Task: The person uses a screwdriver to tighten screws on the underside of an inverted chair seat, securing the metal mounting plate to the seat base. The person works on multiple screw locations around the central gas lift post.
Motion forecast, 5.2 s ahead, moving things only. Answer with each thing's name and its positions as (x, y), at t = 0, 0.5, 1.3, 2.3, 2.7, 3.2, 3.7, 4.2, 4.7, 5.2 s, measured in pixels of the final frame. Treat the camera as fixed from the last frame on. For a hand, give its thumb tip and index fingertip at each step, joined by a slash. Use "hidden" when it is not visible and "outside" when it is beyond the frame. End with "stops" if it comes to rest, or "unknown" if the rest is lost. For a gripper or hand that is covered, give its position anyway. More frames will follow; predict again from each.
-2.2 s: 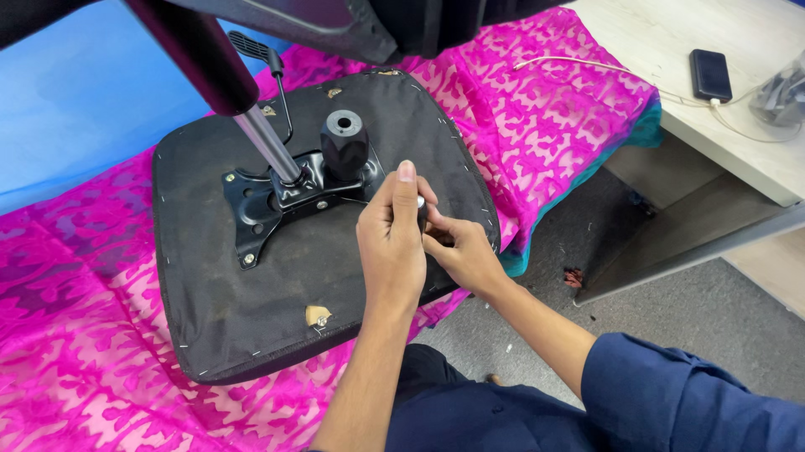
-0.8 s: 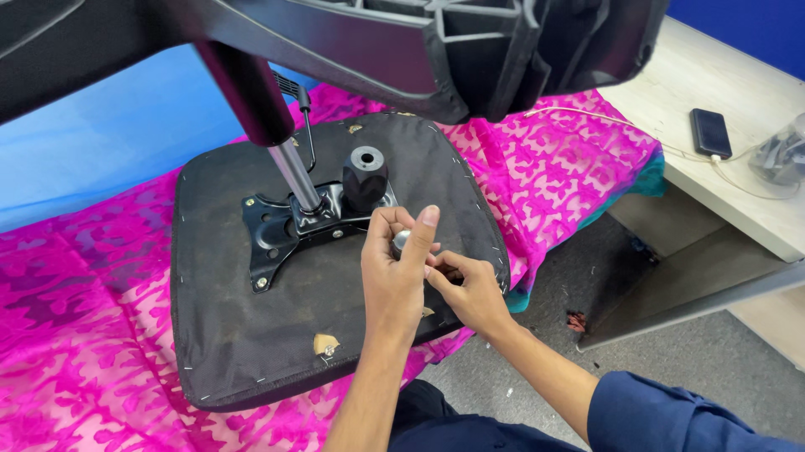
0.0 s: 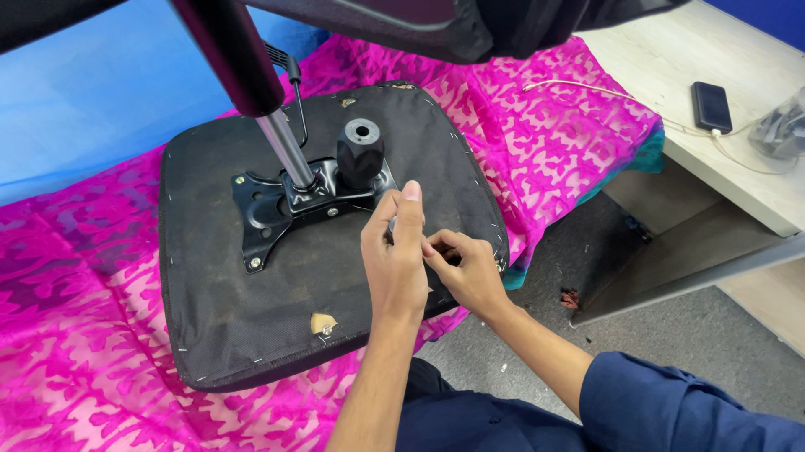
black screwdriver with silver cap: (392, 232) (421, 233) (400, 224) (415, 225) (416, 227) (408, 223) (401, 216) (396, 221) (414, 215) (438, 214)
left hand: (408, 188)/(417, 233) (408, 186)/(427, 234) (421, 189)/(425, 219) (432, 201)/(437, 224) (434, 198)/(436, 214) (429, 191)/(433, 214) (421, 188)/(428, 216) (416, 194)/(420, 218) (437, 190)/(434, 211) (421, 181)/(443, 209)
right hand: (422, 249)/(424, 248) (422, 255)/(426, 245) (426, 263)/(427, 241) (426, 263)/(436, 252) (432, 266)/(431, 244) (434, 265)/(435, 251) (429, 264)/(432, 250) (422, 269)/(433, 256) (427, 270)/(434, 251) (434, 268)/(435, 242)

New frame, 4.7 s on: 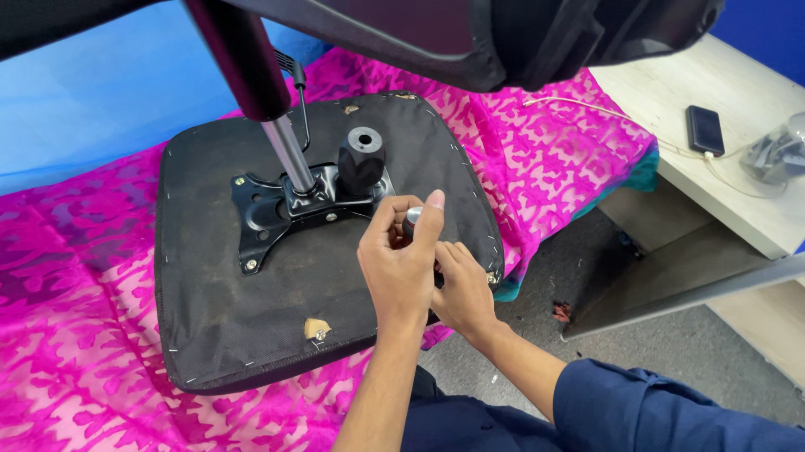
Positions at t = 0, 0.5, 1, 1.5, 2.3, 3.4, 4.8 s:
black screwdriver with silver cap: (411, 222) (435, 222) (457, 227) (408, 217) (397, 226) (414, 237) (417, 238)
left hand: (435, 199)/(431, 220) (420, 189)/(440, 218) (451, 207)/(458, 238) (435, 193)/(431, 230) (421, 200)/(416, 242) (408, 195)/(427, 208) (442, 201)/(444, 246)

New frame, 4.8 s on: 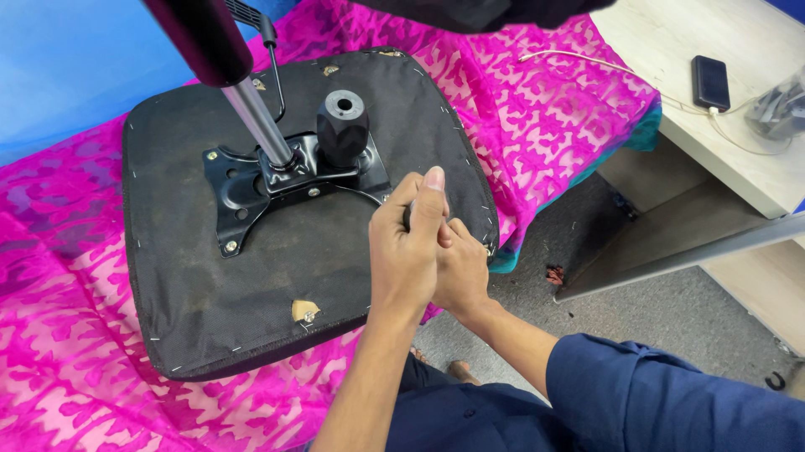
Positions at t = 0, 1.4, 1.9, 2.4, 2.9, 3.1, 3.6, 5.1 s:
black screwdriver with silver cap: (410, 216) (402, 220) (391, 209) (418, 222) (419, 243) (418, 239) (402, 214) (397, 213)
left hand: (436, 175)/(439, 223) (379, 179)/(411, 215) (368, 158)/(403, 193) (410, 167)/(424, 219) (454, 196)/(439, 260) (453, 191)/(450, 246) (445, 173)/(420, 204) (411, 161)/(425, 228)

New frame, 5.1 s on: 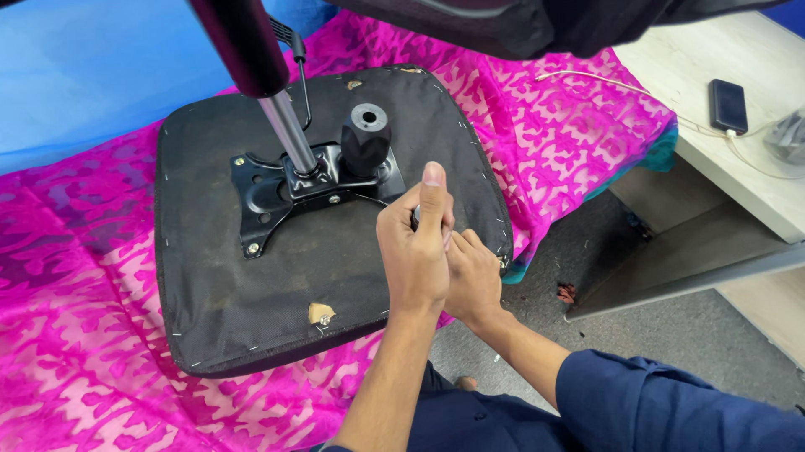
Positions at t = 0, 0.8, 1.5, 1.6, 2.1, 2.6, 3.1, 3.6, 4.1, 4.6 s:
black screwdriver with silver cap: (416, 218) (403, 206) (406, 212) (405, 216) (434, 219) (416, 209) (433, 216) (415, 217) (414, 216) (441, 221)
left hand: (432, 170)/(442, 234) (423, 161)/(437, 212) (428, 175)/(432, 225) (422, 177)/(431, 218) (413, 166)/(452, 224) (454, 182)/(434, 200) (425, 167)/(441, 221) (457, 180)/(436, 215) (439, 178)/(437, 218) (486, 189)/(460, 220)

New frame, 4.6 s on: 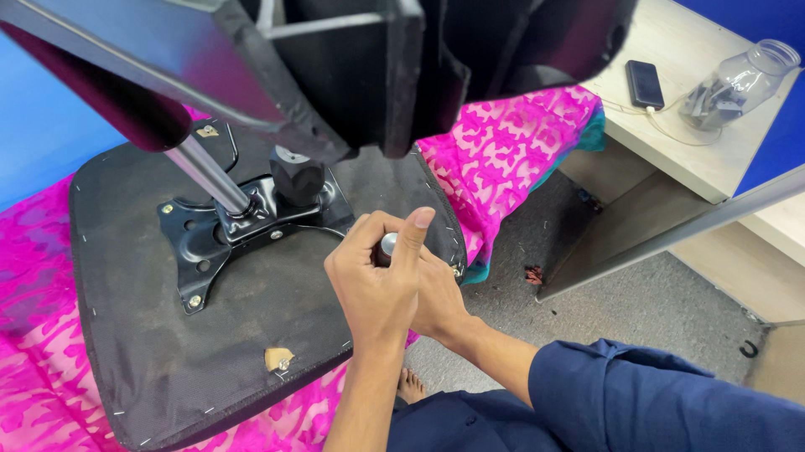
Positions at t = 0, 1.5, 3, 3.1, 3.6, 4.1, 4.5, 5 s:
black screwdriver with silver cap: (387, 249) (468, 248) (327, 256) (320, 259) (315, 246) (329, 235) (345, 230) (336, 230)
left hand: (427, 211)/(408, 243) (504, 224)/(485, 244) (318, 211)/(333, 226) (311, 212)/(329, 227) (322, 212)/(342, 231) (339, 202)/(358, 231) (366, 196)/(367, 224) (297, 195)/(351, 226)
right hand: (382, 284)/(388, 260) (395, 305)/(400, 292) (380, 291)/(390, 289) (379, 291)/(389, 290) (379, 296)/(389, 292) stops

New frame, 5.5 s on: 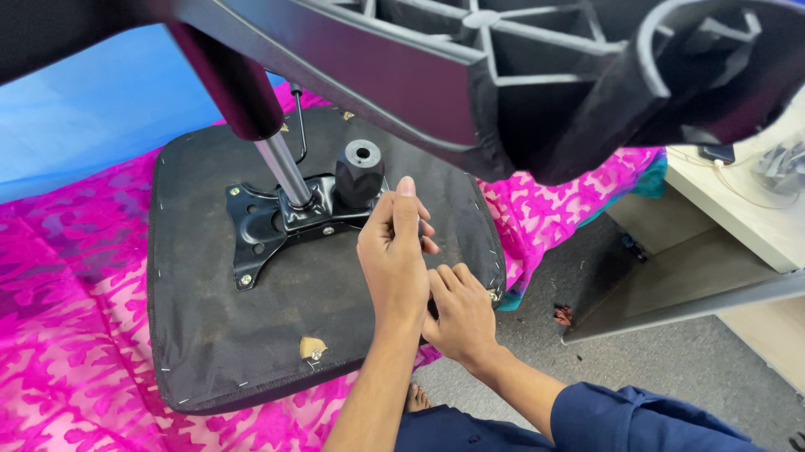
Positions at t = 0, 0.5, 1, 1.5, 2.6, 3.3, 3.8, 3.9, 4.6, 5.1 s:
black screwdriver with silver cap: (402, 232) (404, 228) (428, 241) (411, 243) (447, 253) (388, 265) (373, 274) (370, 266) (418, 283) (418, 289)
left hand: (405, 186)/(427, 226) (421, 187)/(426, 239) (410, 195)/(442, 248) (437, 204)/(443, 237) (435, 209)/(460, 265) (410, 221)/(419, 267) (403, 230)/(397, 287) (403, 224)/(398, 267) (406, 238)/(430, 279) (378, 235)/(427, 278)

